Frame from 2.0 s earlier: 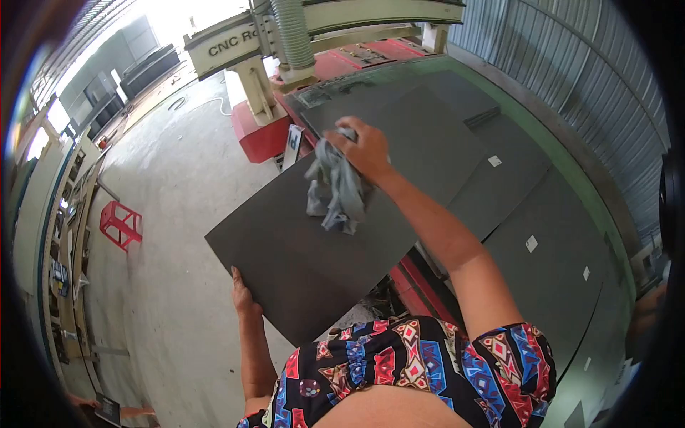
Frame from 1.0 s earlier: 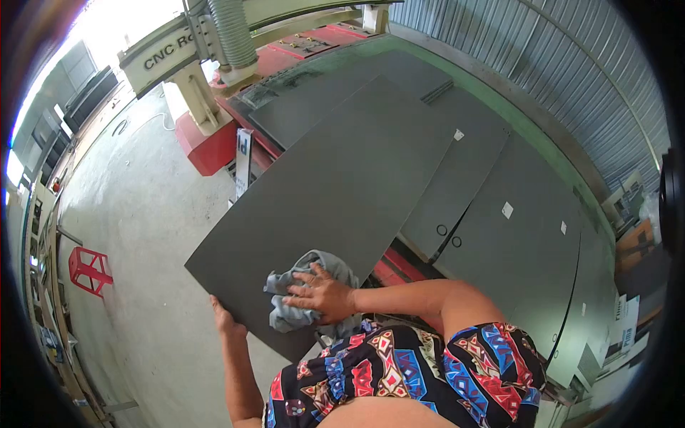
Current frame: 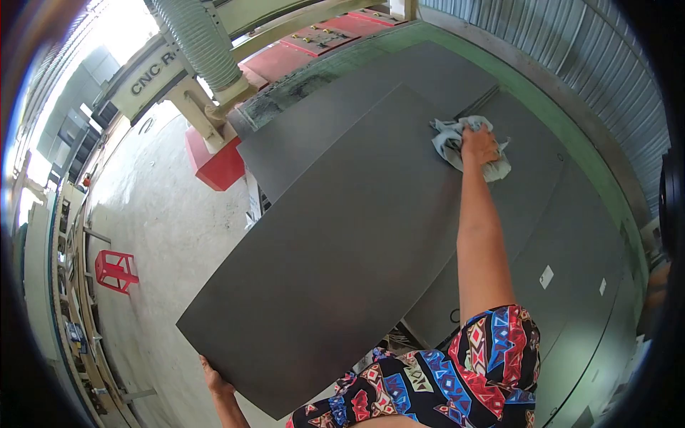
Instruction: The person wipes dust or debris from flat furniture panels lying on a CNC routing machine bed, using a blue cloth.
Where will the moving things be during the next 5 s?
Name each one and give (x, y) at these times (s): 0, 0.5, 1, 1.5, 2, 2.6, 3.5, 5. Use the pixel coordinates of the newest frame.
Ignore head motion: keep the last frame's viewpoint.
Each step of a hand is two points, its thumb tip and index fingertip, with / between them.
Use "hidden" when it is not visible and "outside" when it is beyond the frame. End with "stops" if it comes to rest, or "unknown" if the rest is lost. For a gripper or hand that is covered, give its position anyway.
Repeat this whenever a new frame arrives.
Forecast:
light blue cloth: (469, 148) (349, 145) (221, 329) (286, 309) (437, 156) (474, 156) (421, 163) (446, 280)
plain dark grey panel: (332, 246) (328, 251) (326, 259) (337, 250) (324, 247) (331, 245) (323, 263) (310, 272)
right hand: (465, 126)/(482, 124) (322, 144)/(336, 119) (216, 347)/(199, 325) (287, 333)/(263, 313) (421, 151)/(435, 131) (463, 135)/(482, 133) (394, 164)/(409, 139) (458, 268)/(462, 250)

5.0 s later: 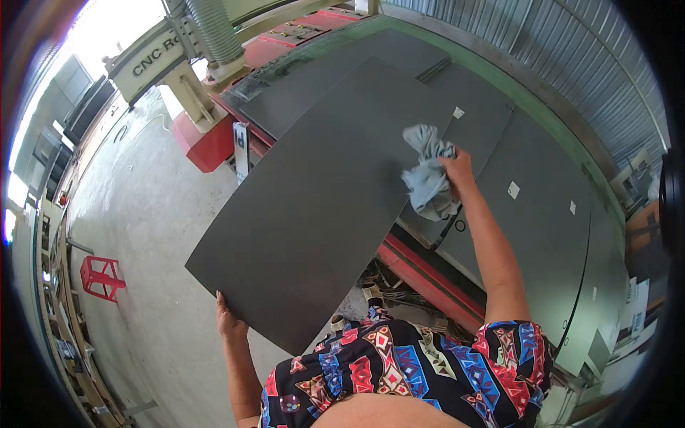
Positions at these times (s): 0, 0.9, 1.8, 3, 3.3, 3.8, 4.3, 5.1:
light blue cloth: (430, 173) (317, 177) (385, 100) (373, 215) (392, 148) (368, 126) (381, 104) (373, 173)
plain dark grey panel: (316, 198) (323, 186) (336, 176) (341, 143) (342, 115) (339, 93) (346, 82) (350, 83)
left hand: (217, 292)/(229, 282) (218, 294)/(228, 283) (220, 307)/(224, 291) (193, 246)/(205, 251) (211, 196)/(224, 195) (243, 135)/(253, 135) (266, 118)/(273, 120) (266, 152)/(274, 154)
right hand: (437, 159)/(436, 149) (307, 194)/(312, 165) (379, 105)/(384, 91) (369, 198)/(363, 202) (391, 134)/(375, 139) (366, 112)/(384, 109) (383, 95)/(393, 91) (364, 187)/(370, 170)

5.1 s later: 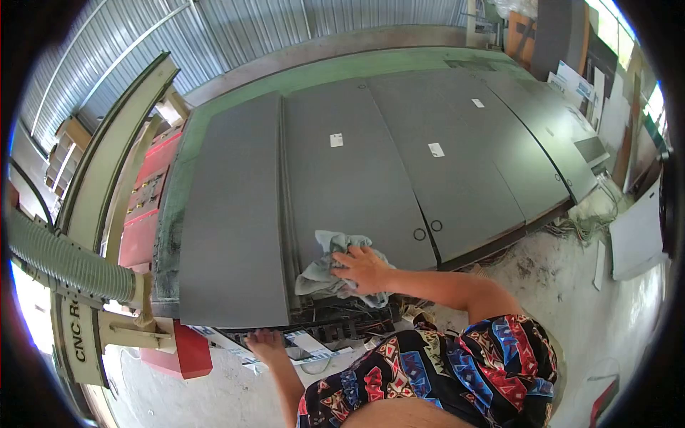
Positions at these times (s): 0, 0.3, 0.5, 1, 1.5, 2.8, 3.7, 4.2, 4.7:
light blue cloth: (340, 270) (383, 215) (393, 186) (416, 190) (431, 177) (473, 196) (472, 216) (453, 172) (390, 110)
dark grey panel with white label: (345, 174) (345, 174) (345, 174) (336, 184) (339, 181) (367, 185) (350, 185) (332, 205) (328, 214)
left hand: (244, 335)/(249, 328) (329, 314)/(334, 305) (354, 294)/(358, 289) (364, 276)/(367, 285) (370, 275)/(374, 279) (434, 251)/(430, 254) (392, 277)/(364, 275) (335, 312)/(325, 307) (320, 348)/(319, 349)
right hand: (347, 287)/(335, 270) (385, 225)/(376, 207) (395, 192)/(386, 176) (416, 194)/(410, 181) (430, 169)/(426, 163) (468, 187)/(463, 191) (465, 212)/(459, 220) (459, 175)/(432, 173) (388, 113)/(390, 91)

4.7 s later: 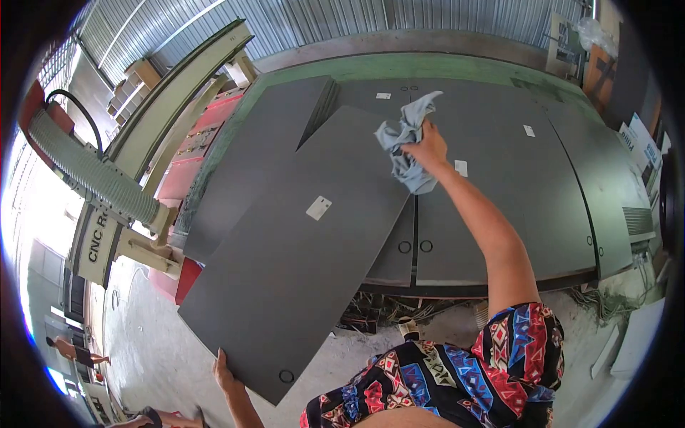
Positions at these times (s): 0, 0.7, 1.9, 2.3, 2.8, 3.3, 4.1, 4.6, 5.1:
light blue cloth: (410, 142) (388, 149) (412, 142) (342, 112) (314, 159) (241, 338) (392, 167) (283, 214) (282, 354)
dark grey panel with white label: (300, 241) (304, 243) (311, 237) (317, 247) (313, 238) (308, 242) stops
left hand: (221, 350)/(226, 349) (222, 351)/(228, 348) (228, 353)/(231, 351) (227, 357)/(230, 357) (229, 352)/(232, 349) (206, 363)/(227, 346) (227, 351)/(234, 346) stops
right hand: (405, 147)/(419, 116) (379, 158)/(382, 142) (401, 138)/(409, 125) (334, 116)/(335, 104) (309, 176)/(304, 160) (256, 360)/(238, 351) (391, 165)/(391, 144) (274, 236)/(269, 213) (308, 373)/(286, 371)

